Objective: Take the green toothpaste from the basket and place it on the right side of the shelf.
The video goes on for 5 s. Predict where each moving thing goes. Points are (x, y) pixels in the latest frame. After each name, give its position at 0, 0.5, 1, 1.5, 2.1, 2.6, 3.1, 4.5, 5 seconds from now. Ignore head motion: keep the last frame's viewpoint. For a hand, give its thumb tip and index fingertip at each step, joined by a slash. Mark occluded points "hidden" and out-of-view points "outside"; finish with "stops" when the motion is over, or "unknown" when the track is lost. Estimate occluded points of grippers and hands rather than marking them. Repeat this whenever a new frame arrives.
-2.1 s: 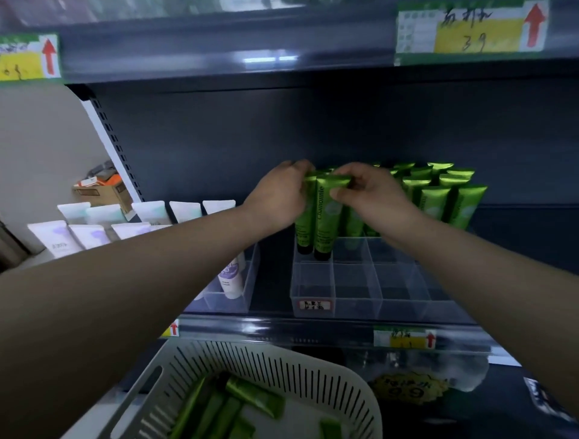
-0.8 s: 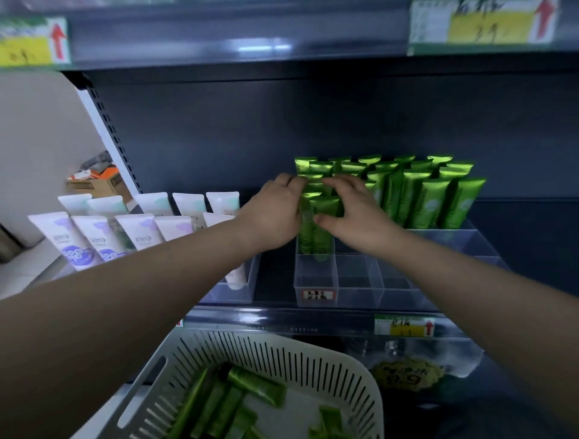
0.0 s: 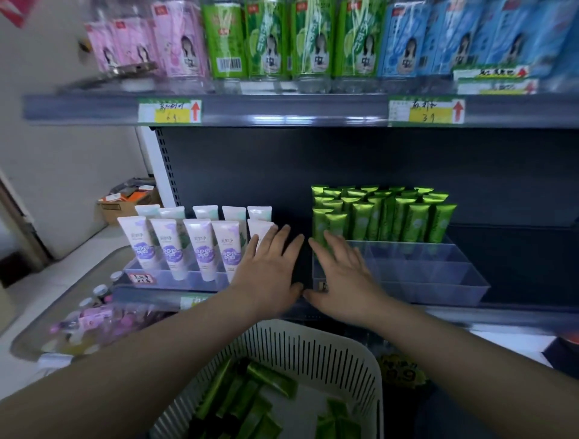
green toothpaste tube: (252, 418) (252, 418) (252, 418) (252, 418) (252, 418) (252, 418) (233, 434) (282, 380) (333, 326)
green toothpaste tube: (267, 428) (267, 428) (267, 428) (267, 428) (267, 428) (267, 428) outside (316, 385) (366, 331)
left hand: (304, 279)/(301, 226) (271, 348)/(270, 297) (249, 387)/(257, 351) (252, 404)/(260, 390) (264, 403)/(271, 395) (269, 411)/(270, 409) (255, 409)/(254, 410) (281, 349)/(293, 340) (327, 297)/(336, 292)
right hand: (300, 288)/(309, 232) (282, 374)/(293, 308) (278, 408)/(282, 364) (269, 429)/(279, 406) (256, 438)/(272, 421) outside/(273, 414) (259, 431)/(268, 416) (312, 359)/(312, 356) (355, 302)/(357, 300)

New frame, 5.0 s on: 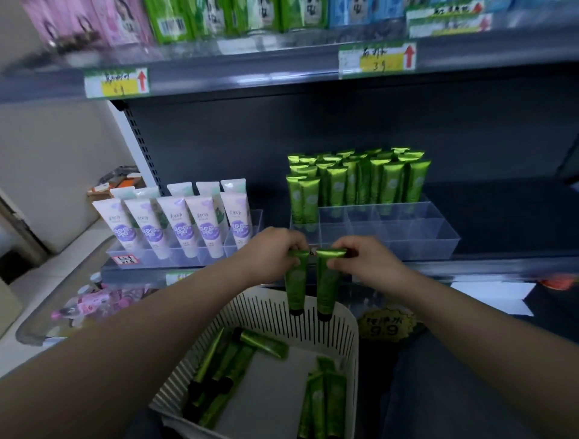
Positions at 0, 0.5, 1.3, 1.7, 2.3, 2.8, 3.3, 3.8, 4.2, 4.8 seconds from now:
green toothpaste tube: (296, 282) (326, 226) (330, 180) (328, 193) (326, 208) (326, 205) (323, 199) stops
green toothpaste tube: (327, 284) (359, 223) (350, 182) (344, 182) (340, 200) stops
left hand: (299, 260)/(307, 254) (325, 198)/(336, 189) (327, 155)/(335, 149) (325, 168)/(330, 161) (323, 179)/(335, 171) (321, 180)/(331, 162) (310, 205)/(309, 166) (284, 249)/(278, 197) (262, 301)/(256, 250) (248, 357)/(246, 311)
right hand: (324, 262)/(325, 259) (356, 198)/(355, 193) (349, 161)/(348, 157) (342, 163)/(342, 156) (338, 181)/(334, 175) (338, 182)/(333, 166) (316, 209)/(319, 168) (279, 253)/(286, 203) (260, 310)/(266, 256) (271, 368)/(274, 320)

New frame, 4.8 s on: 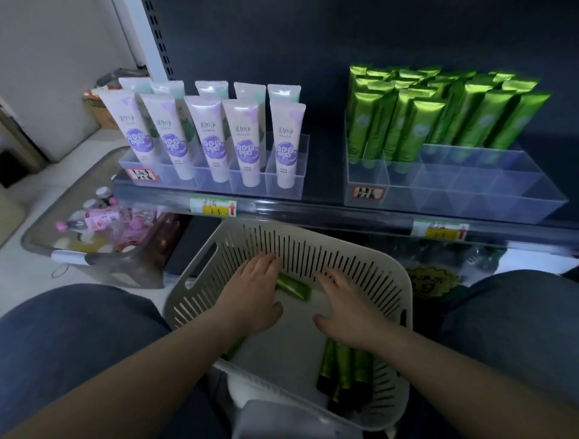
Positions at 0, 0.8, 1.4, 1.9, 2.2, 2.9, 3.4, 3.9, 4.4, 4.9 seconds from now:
green toothpaste tube: hidden hidden (267, 326) (266, 321) (261, 329) (281, 316) (329, 269) (394, 204) (452, 142) (480, 94)
green toothpaste tube: (292, 286) (292, 286) (283, 283) (281, 282) (281, 279) (319, 268) (366, 255) (429, 221) (484, 157) (502, 113)
left hand: (284, 300)/(283, 251) (269, 286)/(265, 287) (274, 288)/(269, 294) (279, 297)/(270, 298) (275, 309)/(271, 302) (286, 304)/(289, 297) (340, 244)/(335, 237) (411, 175)/(402, 168) (472, 110)/(465, 84) (495, 66)/(487, 48)
right hand: (309, 315)/(312, 266) (300, 299)/(303, 297) (300, 294)/(302, 295) (297, 291)/(297, 292) (297, 285)/(296, 283) (333, 261)/(331, 258) (380, 233)/(380, 231) (442, 182)/(439, 183) (502, 104)/(495, 105) (529, 63)/(518, 66)

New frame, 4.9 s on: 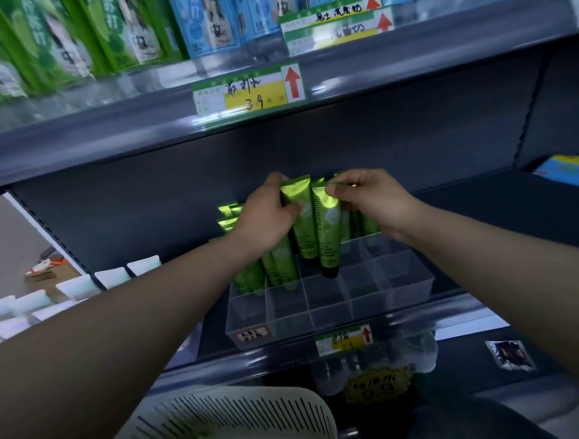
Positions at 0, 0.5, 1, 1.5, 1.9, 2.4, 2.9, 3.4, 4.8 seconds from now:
green toothpaste tube: (303, 220) (303, 240) (305, 252) (300, 245) stops
green toothpaste tube: (328, 229) (320, 237) (319, 248) stops
left hand: (302, 197)/(292, 184) (301, 219)/(296, 201) (300, 230)/(297, 210) (295, 235)/(294, 202) (278, 257)/(276, 209) (222, 320)/(213, 253) (180, 423)/(160, 348) outside/(169, 408) outside
right hand: (326, 188)/(322, 189) (315, 203)/(313, 203) (312, 220)/(308, 218) (313, 228)/(314, 199) (282, 263)/(290, 211) (228, 330)/(237, 257) outside/(198, 355) outside/(221, 416) outside

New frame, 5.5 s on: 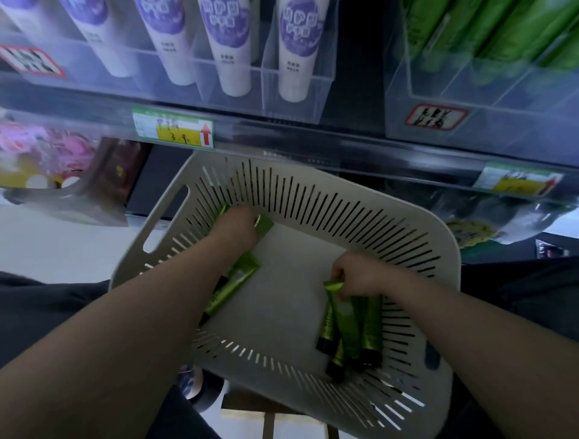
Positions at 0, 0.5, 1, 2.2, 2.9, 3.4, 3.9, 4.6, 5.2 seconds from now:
green toothpaste tube: (257, 231) (267, 263) (311, 259) outside outside outside outside outside outside
green toothpaste tube: (345, 320) (350, 313) (383, 287) outside outside outside outside outside outside
left hand: (254, 231)/(250, 233) (287, 237)/(279, 237) (335, 236)/(324, 236) outside outside outside outside outside outside
right hand: (334, 299)/(331, 280) (346, 291)/(341, 278) (371, 256)/(382, 240) outside outside outside outside outside outside

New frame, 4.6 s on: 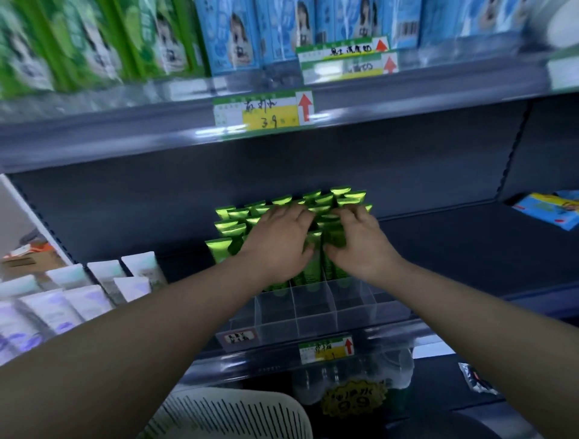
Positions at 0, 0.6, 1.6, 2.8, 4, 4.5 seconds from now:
left hand: (317, 240)/(315, 207) (252, 299)/(246, 240) outside/(150, 403) outside outside outside
right hand: (322, 244)/(332, 207) (249, 310)/(260, 247) outside/(200, 400) outside outside outside

